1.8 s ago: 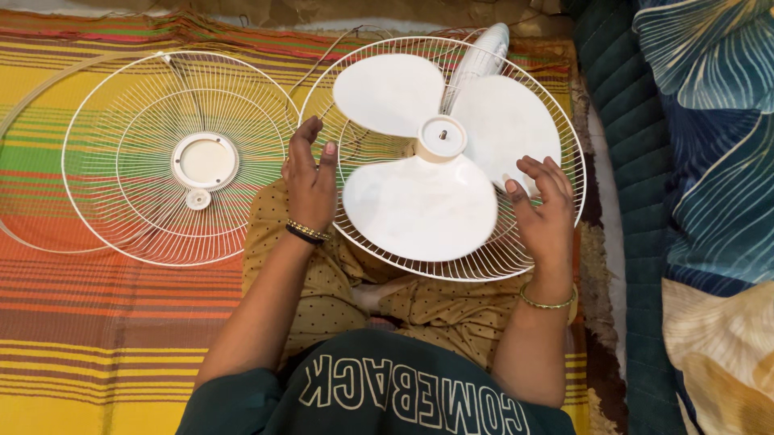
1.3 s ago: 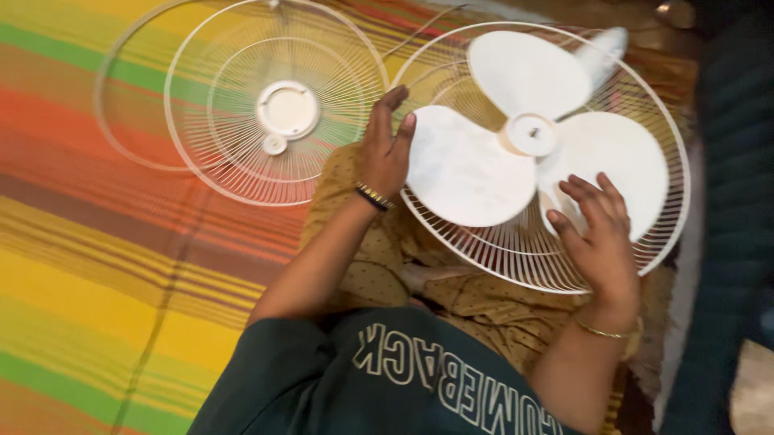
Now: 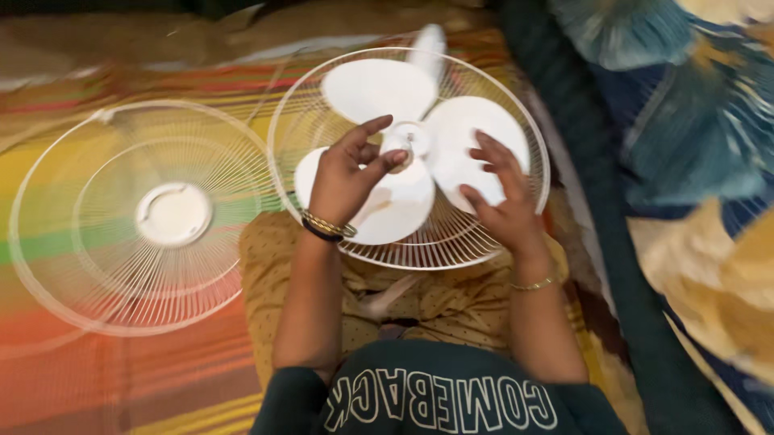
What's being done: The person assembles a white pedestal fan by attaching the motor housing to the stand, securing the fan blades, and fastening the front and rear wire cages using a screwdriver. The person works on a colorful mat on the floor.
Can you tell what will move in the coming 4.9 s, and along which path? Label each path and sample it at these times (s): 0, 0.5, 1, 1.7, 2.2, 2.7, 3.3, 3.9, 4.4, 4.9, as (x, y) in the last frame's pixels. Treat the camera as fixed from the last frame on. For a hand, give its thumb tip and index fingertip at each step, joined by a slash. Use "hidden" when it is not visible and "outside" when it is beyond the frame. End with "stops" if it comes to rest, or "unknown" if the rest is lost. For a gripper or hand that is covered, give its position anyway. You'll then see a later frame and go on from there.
white fan body with rear wire cage: (409, 157) (409, 157) (419, 153) (429, 161) stops
white three-blade fan propeller: (408, 143) (408, 143) (424, 135) (434, 143) stops
small white blade cap nut: (393, 151) (430, 161) (425, 126) (439, 127) (437, 125) (440, 120) (439, 121) (435, 123) stops
left hand: (394, 160)/(381, 122) (422, 176)/(410, 133) (354, 141)/(327, 112) (350, 133)/(320, 112) (350, 133)/(322, 113) (350, 132)/(323, 114) (348, 131)/(322, 114) (348, 132)/(322, 115) (348, 131)/(322, 115) (348, 132)/(328, 124)
right hand: (454, 188)/(470, 147) (427, 181)/(428, 150) (422, 143)/(414, 125) (442, 143)/(433, 123) (437, 143)/(440, 122) (464, 115)/(458, 111) (467, 111)/(455, 113) (445, 128)/(434, 120) (438, 128)/(433, 119) (434, 150)/(437, 132)

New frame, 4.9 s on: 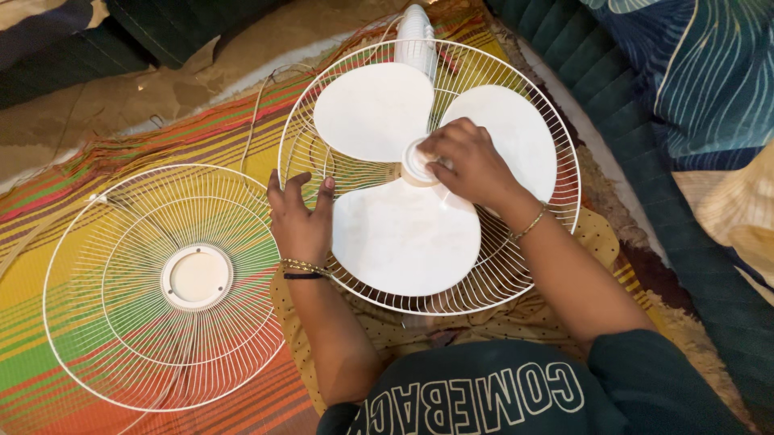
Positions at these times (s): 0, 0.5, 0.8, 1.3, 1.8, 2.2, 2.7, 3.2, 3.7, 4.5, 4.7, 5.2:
white fan body with rear wire cage: (428, 176) (429, 175) (430, 177) (429, 177) (428, 176) (429, 176) (429, 174) (430, 173) (434, 171) (436, 171) (436, 175) (440, 163)
white three-blade fan propeller: (424, 162) (426, 161) (427, 161) (421, 162) (422, 159) (424, 160) (422, 157) (421, 157) (430, 154) (428, 154) (429, 157) (431, 147)
small white blade cap nut: (424, 156) (429, 153) (428, 156) (422, 161) (420, 158) (422, 160) (421, 158) (422, 156) (434, 148) (436, 155) (457, 85) (457, 85)
left hand: (331, 181)/(307, 176) (332, 180)/(302, 170) (331, 182)/(298, 174) (326, 181)/(283, 169) (329, 179)/(297, 171) (328, 181)/(295, 176) (326, 179)/(291, 186) (321, 177)/(289, 184) (316, 177)/(299, 172) (301, 175)/(266, 164) (280, 196)/(232, 195) (421, 271)/(409, 243)
right hand: (429, 171)/(426, 151) (418, 169)/(437, 153) (430, 170)/(424, 149) (434, 170)/(420, 143) (419, 165)/(428, 150) (437, 163)/(416, 156) (443, 163)/(417, 158) (438, 164)/(418, 159) (422, 155)/(443, 144) (421, 155)/(437, 143) (446, 141)/(457, 116) (568, 102)/(560, 88)

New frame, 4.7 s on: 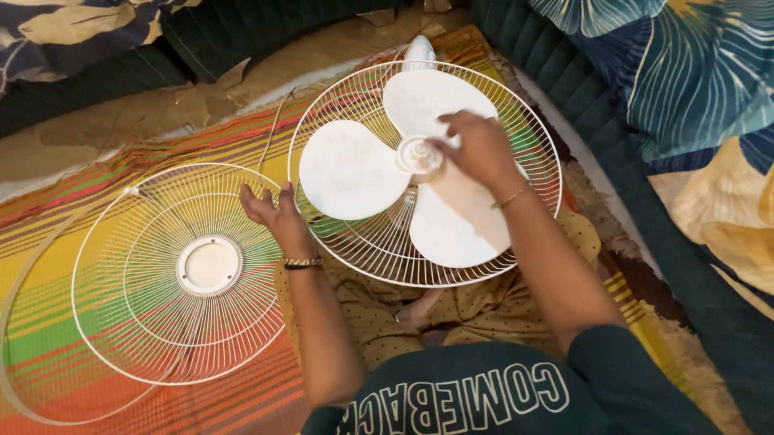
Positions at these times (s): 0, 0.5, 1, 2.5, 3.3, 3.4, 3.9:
white fan body with rear wire cage: (424, 173) (431, 167) (370, 110) (359, 58) (402, 86) (401, 84) (402, 93)
white three-blade fan propeller: (418, 157) (424, 152) (371, 92) (346, 29) (415, 74) stops
round white wire front cage: (206, 268) (206, 268) (206, 268) (209, 256) (131, 290) (109, 301) (105, 233)
left hand: (288, 184)/(246, 183) (406, 257)/(399, 234) (295, 190)/(298, 177) (174, 348)/(158, 369) (198, 370)/(191, 379) (191, 381)/(186, 386) (160, 368)/(151, 346)
right hand: (433, 142)/(444, 123) (550, 119)/(545, 109) (497, 118)/(516, 78) (451, 120)/(462, 103) (480, 132)/(467, 134) (479, 138)/(479, 145) (434, 124)/(434, 120)

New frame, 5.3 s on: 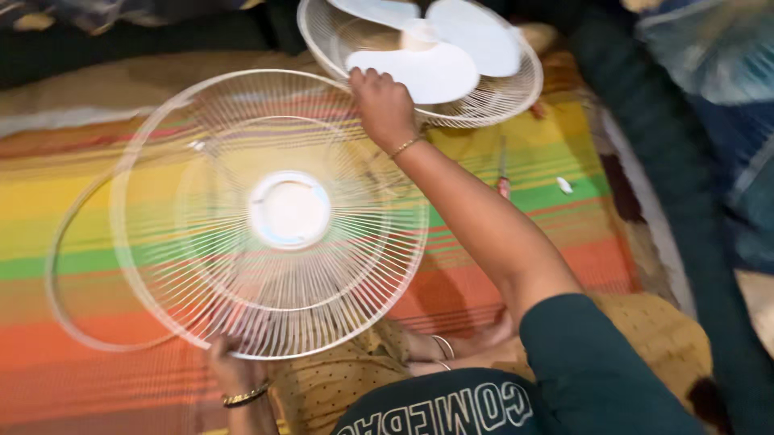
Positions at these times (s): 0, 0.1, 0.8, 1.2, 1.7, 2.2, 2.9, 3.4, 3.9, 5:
white fan body with rear wire cage: (420, 54) (420, 54) (364, 83) (355, 95) (431, 123) stops
white three-blade fan propeller: (418, 34) (418, 34) (378, 53) (382, 56) (408, 54) (408, 54) hidden hidden hidden hidden
round white wire front cage: (284, 211) (304, 217) (392, 231) (411, 230) (420, 233) (413, 228) stops
stars-and-stripes screwdriver: (503, 184) (503, 184) (503, 184) (503, 184) (503, 184) (503, 184) (510, 183) (565, 150) (464, 210) (461, 211)
left hand: (232, 341)/(233, 336) (240, 332)/(239, 329) (305, 239)/(299, 231) (315, 230)/(314, 227) (343, 232)/(325, 209) (415, 260)/(406, 232) (418, 257)/(386, 223) (421, 260)/(396, 222) (450, 268)/(428, 235) (451, 268)/(431, 236)
right hand: (363, 99)/(361, 81) (357, 102)/(350, 80) (316, 149)/(294, 118) (364, 151)/(350, 113) (497, 210)/(504, 173) (512, 205)/(504, 192) (525, 205)/(529, 191) (589, 156)/(602, 145) (477, 211)/(485, 198) (473, 213)/(478, 197)

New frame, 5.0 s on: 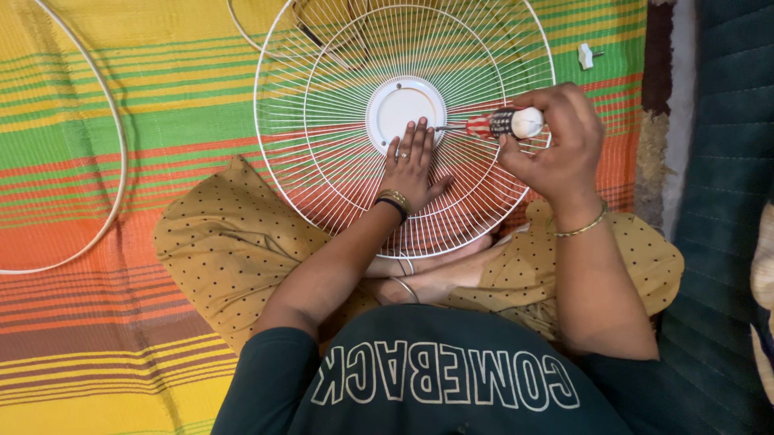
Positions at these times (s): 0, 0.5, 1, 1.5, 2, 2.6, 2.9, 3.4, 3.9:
stars-and-stripes screwdriver: (487, 124) (482, 128) (460, 141) (464, 122) (466, 118) (468, 125) (479, 113) (465, 133) (464, 121)
right hand: (506, 133)/(522, 108) (525, 135)/(506, 137) (489, 159)/(478, 166) (460, 137)/(472, 111) (445, 128)/(484, 68) (472, 134)/(474, 129) (459, 115)/(494, 79) (440, 133)/(455, 111) (470, 121)/(480, 113)

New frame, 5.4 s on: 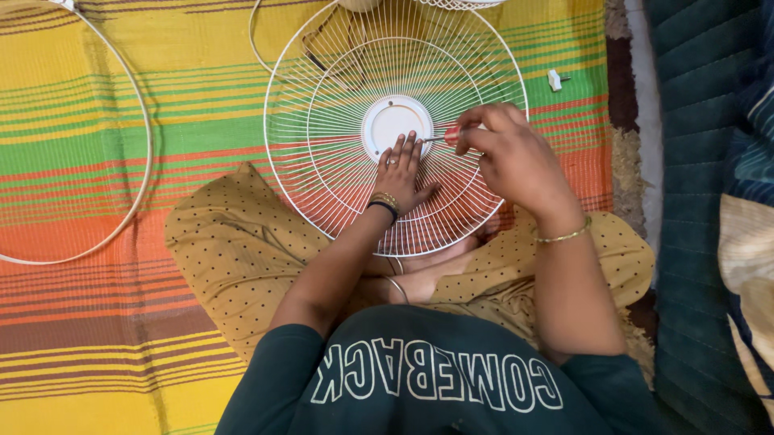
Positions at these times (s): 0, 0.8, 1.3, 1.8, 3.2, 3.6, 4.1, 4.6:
stars-and-stripes screwdriver: (453, 135) (479, 132) (486, 115) (424, 131) hidden (391, 126) (399, 119) (405, 130)
left hand: (438, 184)/(418, 140) (394, 140)/(399, 126) (329, 134)/(335, 132) (379, 149)/(382, 143) (389, 149)/(389, 134) (392, 147)/(391, 142) (394, 139)/(387, 134) (395, 144)/(384, 138)
right hand: (474, 151)/(463, 142) (516, 102)/(516, 95) (544, 83)/(551, 76) (439, 112)/(453, 83) (385, 159)/(374, 143) (382, 137)/(396, 110) (392, 130)/(415, 95) (392, 141)/(402, 119)

